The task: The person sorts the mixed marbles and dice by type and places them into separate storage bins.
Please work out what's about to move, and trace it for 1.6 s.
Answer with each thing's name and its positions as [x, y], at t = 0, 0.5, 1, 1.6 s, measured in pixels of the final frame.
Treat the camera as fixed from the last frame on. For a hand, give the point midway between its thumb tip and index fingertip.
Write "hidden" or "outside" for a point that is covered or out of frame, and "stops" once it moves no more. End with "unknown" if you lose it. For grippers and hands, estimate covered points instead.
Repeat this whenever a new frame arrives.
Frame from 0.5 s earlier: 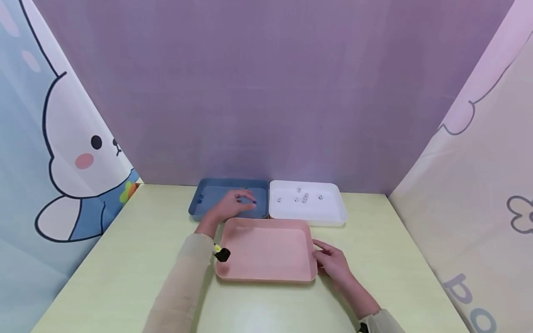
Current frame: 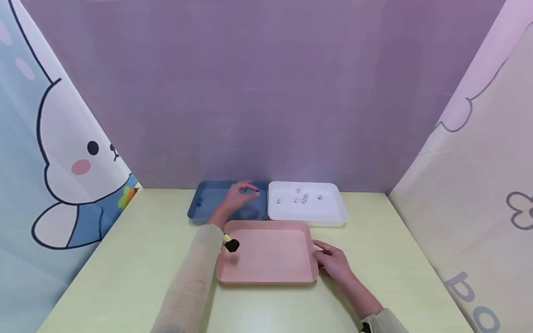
left hand: [257, 193] [262, 191] [263, 189] [247, 178]

